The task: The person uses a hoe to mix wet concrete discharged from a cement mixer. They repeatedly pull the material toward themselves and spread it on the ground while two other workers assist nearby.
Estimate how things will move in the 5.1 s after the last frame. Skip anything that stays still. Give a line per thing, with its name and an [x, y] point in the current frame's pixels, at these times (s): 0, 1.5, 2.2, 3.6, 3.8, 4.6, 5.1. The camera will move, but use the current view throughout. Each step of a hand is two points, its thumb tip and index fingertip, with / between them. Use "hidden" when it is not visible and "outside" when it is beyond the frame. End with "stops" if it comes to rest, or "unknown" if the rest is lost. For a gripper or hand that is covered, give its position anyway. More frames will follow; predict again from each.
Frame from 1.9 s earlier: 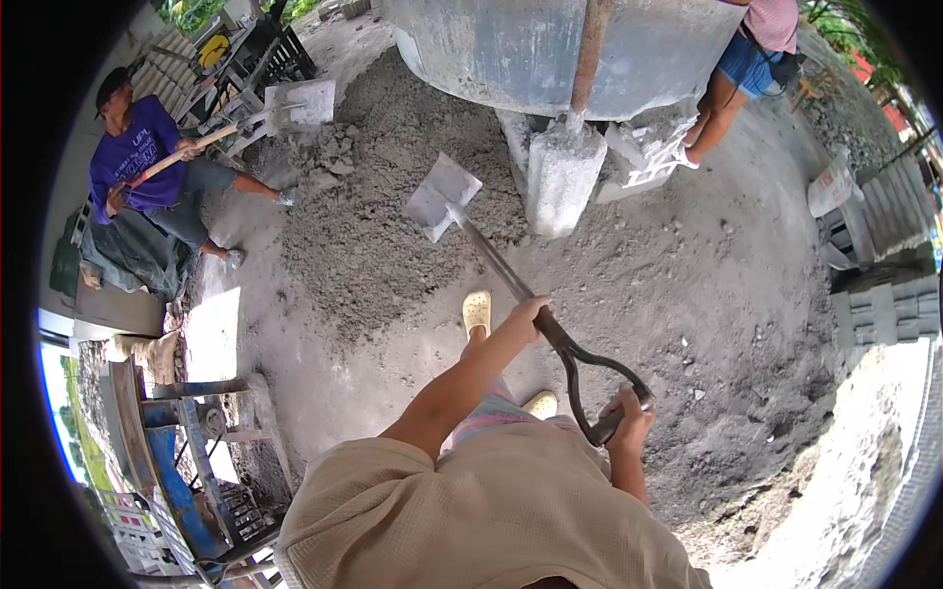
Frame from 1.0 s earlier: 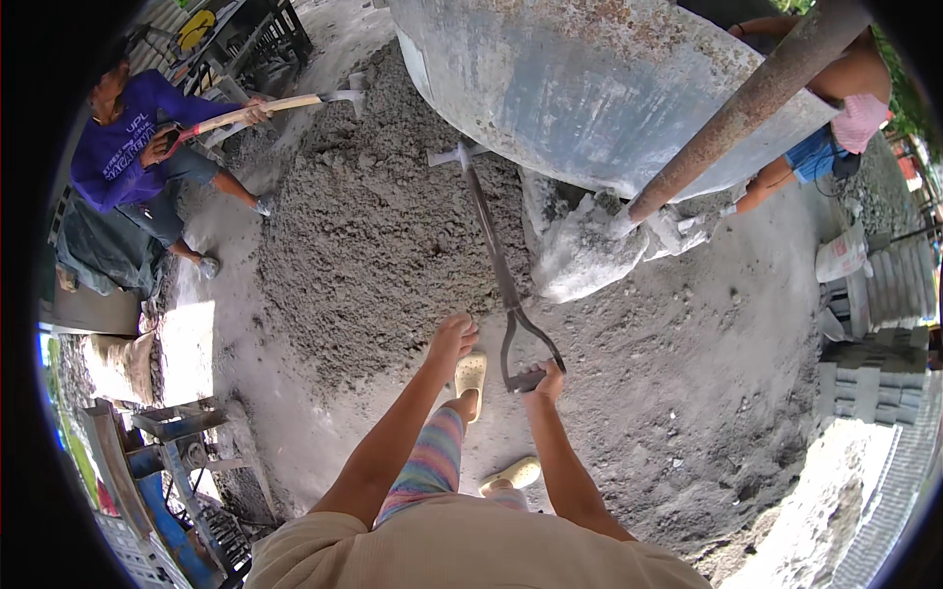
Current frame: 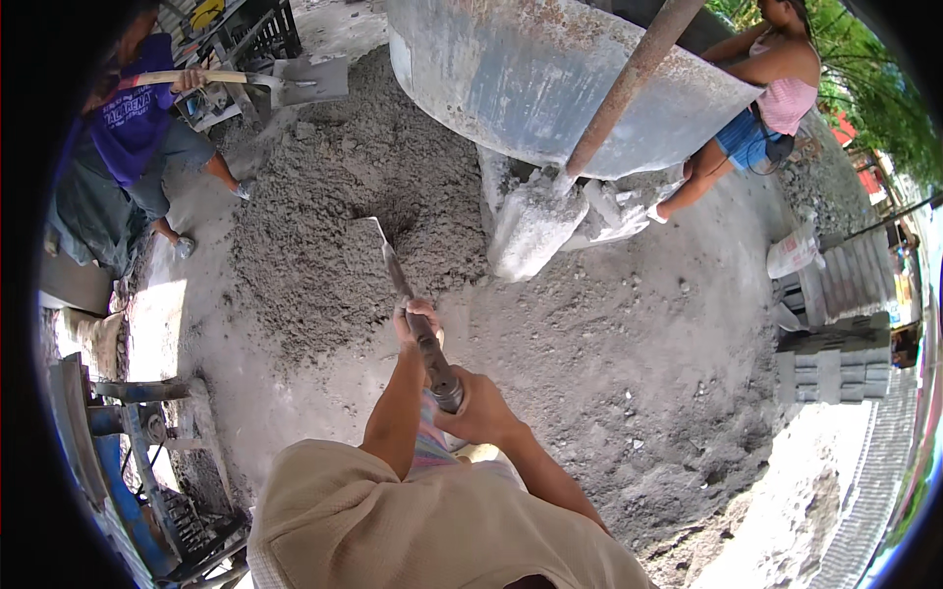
metal shovel with dark D-handle: [405, 292] [452, 200] [454, 262] [460, 272] [473, 192] [470, 286] [405, 353]
left hand: [406, 300]/[410, 304] [436, 251]/[440, 262] [467, 263]/[463, 268] [490, 326]/[487, 326] [429, 244]/[432, 244] [482, 288]/[479, 296] [375, 390]/[398, 384]
right hand: [447, 406]/[446, 392] [491, 291]/[491, 292] [511, 368]/[515, 366] [541, 415]/[540, 419] [522, 279]/[521, 285] [518, 389]/[521, 388] [440, 446]/[438, 433]

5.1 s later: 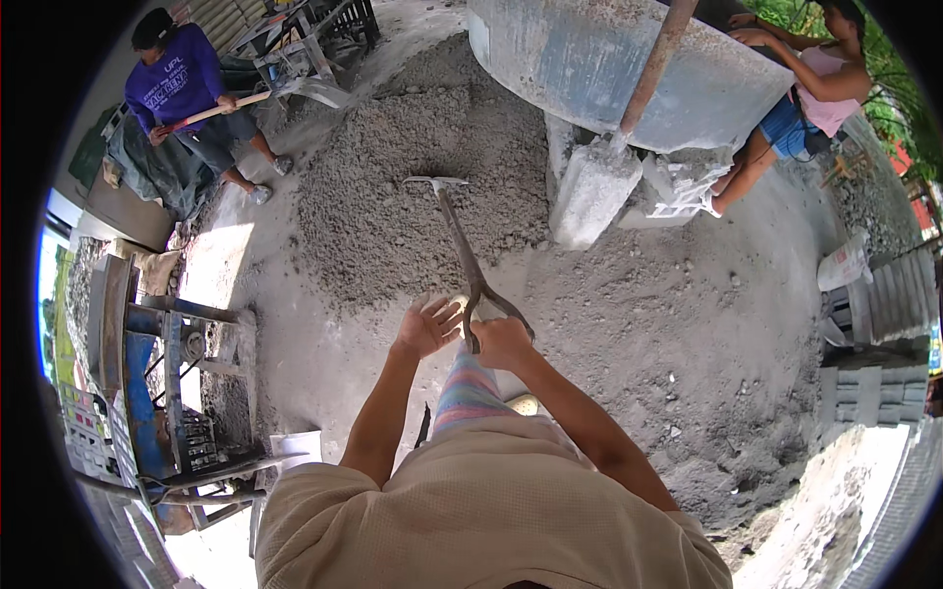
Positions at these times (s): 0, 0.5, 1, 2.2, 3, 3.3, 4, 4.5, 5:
metal shovel with dark D-handle: [464, 253] [438, 253] [416, 233] [543, 315] [539, 284] [518, 274] [486, 120] [421, 54] [470, 79]
left hand: [429, 293]/[451, 298] [440, 292]/[451, 298] [426, 243]/[453, 254] [552, 321]/[553, 332] [563, 296]/[568, 310] [545, 285]/[549, 297] [513, 139]/[529, 146] [372, 255]/[386, 255] [471, 118]/[495, 136]
right hand: [482, 351]/[482, 338] [451, 373]/[460, 360] [425, 321]/[422, 316] [602, 402]/[611, 390] [609, 344]/[609, 328] [594, 336]/[591, 316] [596, 210]/[603, 190] [474, 82]/[474, 68] [576, 130]/[581, 112]

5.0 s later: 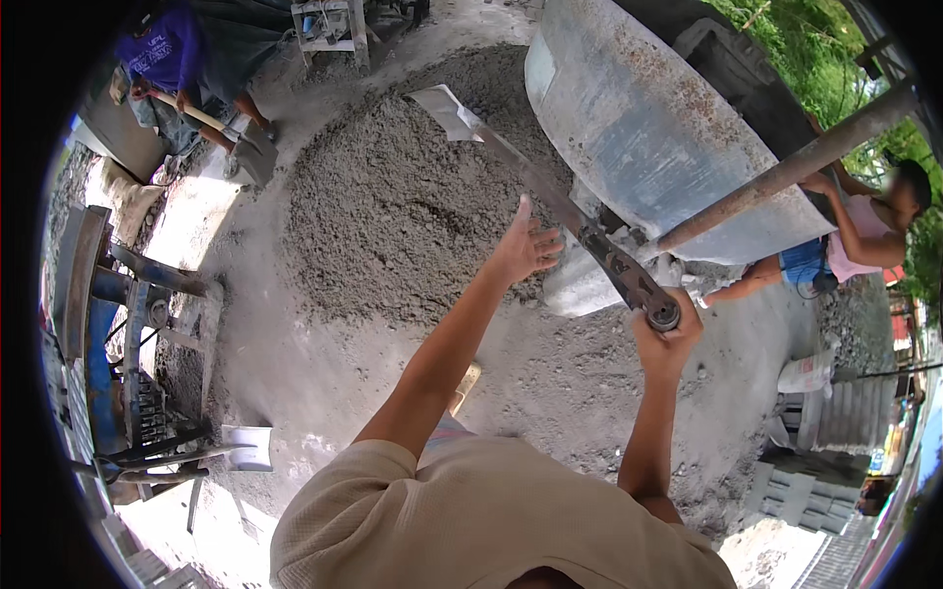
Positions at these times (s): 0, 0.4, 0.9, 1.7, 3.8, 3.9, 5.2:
metal shovel with dark D-handle: [545, 191] [542, 206] [501, 206] [524, 269] [489, 461] [492, 461] [569, 401]
left hand: [520, 208]/[535, 227] [552, 195]/[553, 209] [518, 206]/[515, 215] [547, 264]/[542, 268] [517, 452]/[517, 459] [519, 453]/[519, 460] [557, 388]/[559, 394]
right hand: [639, 313]/[652, 297] [605, 401]/[610, 381] [564, 373]/[560, 366] [591, 415]/[591, 404] [552, 557]/[560, 545] [555, 557]/[563, 545] [659, 513]/[662, 501]

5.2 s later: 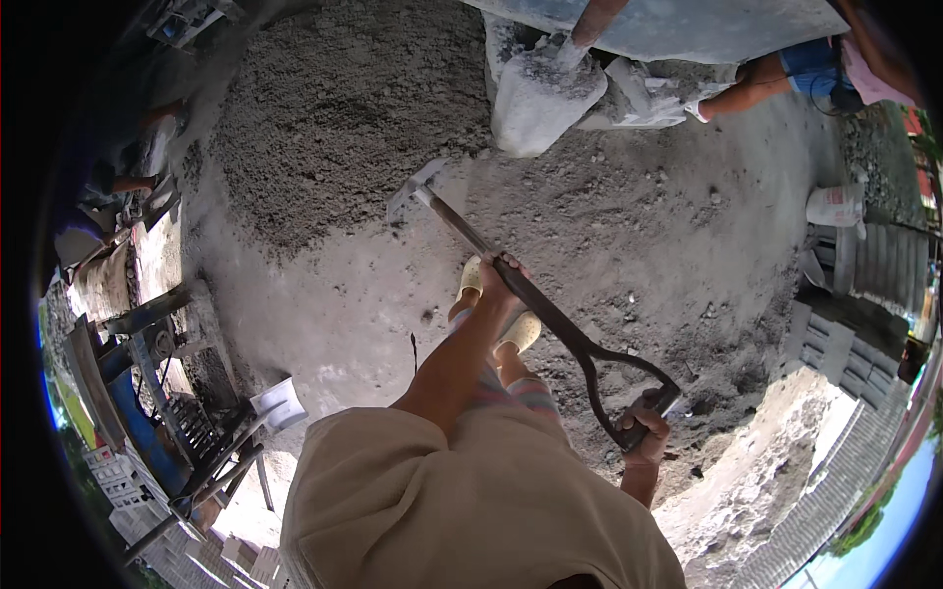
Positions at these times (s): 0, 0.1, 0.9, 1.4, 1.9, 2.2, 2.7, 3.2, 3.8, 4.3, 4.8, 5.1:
metal shovel with dark D-handle: [501, 268] [491, 251] [505, 237] [510, 292] [505, 329] [511, 400] [500, 371] [493, 381] [505, 326] [491, 385] [486, 407] [479, 416]
left hand: [498, 250]/[502, 257] [484, 230]/[486, 238] [509, 226]/[506, 234] [525, 291]/[520, 297] [513, 307]/[510, 314] [517, 369]/[514, 374] [514, 350]/[509, 350] [510, 384]/[509, 387] [515, 316]/[508, 315] [507, 401]/[505, 404] [501, 416]/[495, 414] [496, 441]/[487, 429]
right hand: [640, 413]/[646, 392] [622, 390]/[627, 372] [596, 370]/[599, 369] [608, 449]/[610, 445] [586, 457]/[585, 460] [593, 513]/[596, 509] [533, 481]/[536, 481] [553, 512]/[558, 502] [548, 448]/[553, 445] [538, 526]/[542, 519] [529, 533]/[536, 523] [557, 547]/[551, 543]

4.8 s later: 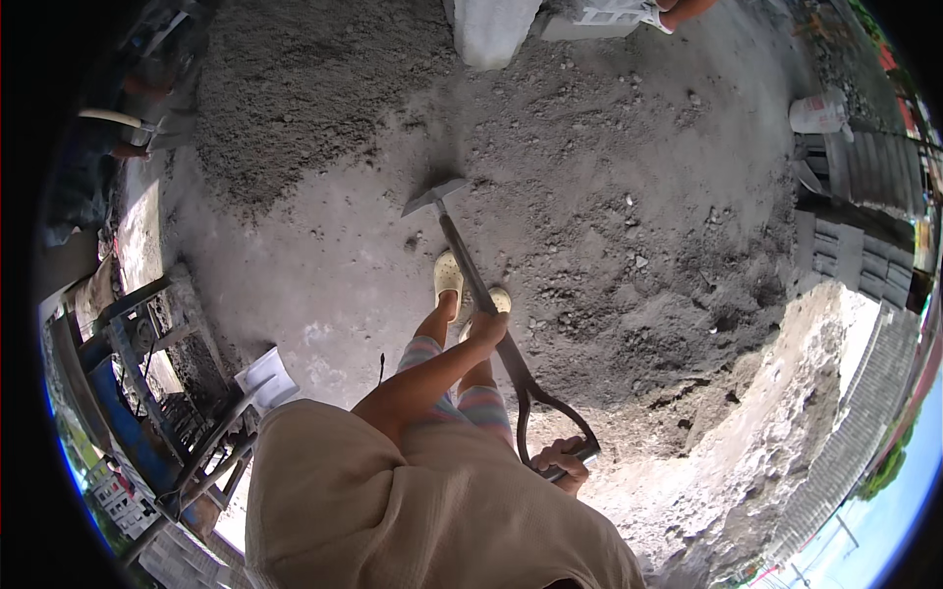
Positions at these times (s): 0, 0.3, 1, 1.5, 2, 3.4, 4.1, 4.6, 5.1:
metal shovel with dark D-handle: [480, 294] [475, 320] [490, 327] [500, 262] [592, 204] [346, 424] [381, 527] [366, 543] [247, 577]
small clump of stones: [411, 243] [411, 243] [411, 243] [411, 243] [411, 243] [294, 491] [369, 550] [425, 578] outside
left hand: [502, 318]/[495, 320] [501, 354]/[488, 343] [524, 335]/[515, 338] [511, 245]/[517, 251] [608, 209]/[606, 216] [321, 424]/[330, 426] [369, 507]/[373, 510] [390, 534]/[390, 537] [245, 584]/[248, 584]
right hand: [559, 457]/[567, 441] [598, 485]/[590, 480] [636, 470]/[628, 472] [743, 384]/[734, 346] [769, 234]/[774, 222] [485, 310]/[480, 297] [392, 506]/[395, 489] [275, 512]/[265, 494] [233, 540]/[237, 541]

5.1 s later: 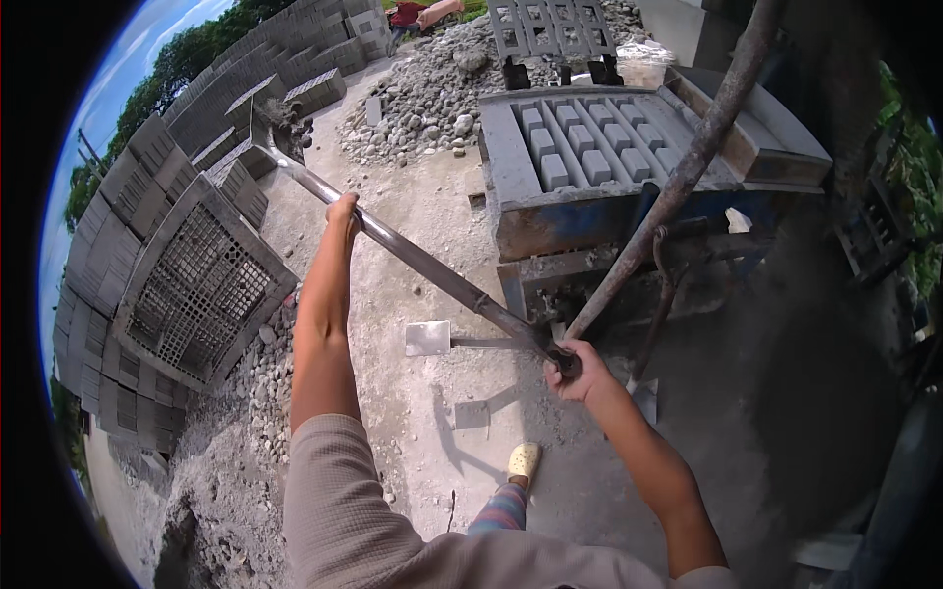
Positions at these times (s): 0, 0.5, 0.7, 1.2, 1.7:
metal shovel with dark D-handle: [401, 247] [482, 386] [518, 510] outside outside
left hand: [354, 194]/[350, 201] [459, 341]/[454, 347] [503, 474]/[497, 478] [625, 556]/[624, 560] [742, 573]/[740, 576]
right hand: [560, 342]/[555, 351] [636, 494]/[639, 486] outside/[670, 585] outside unknown

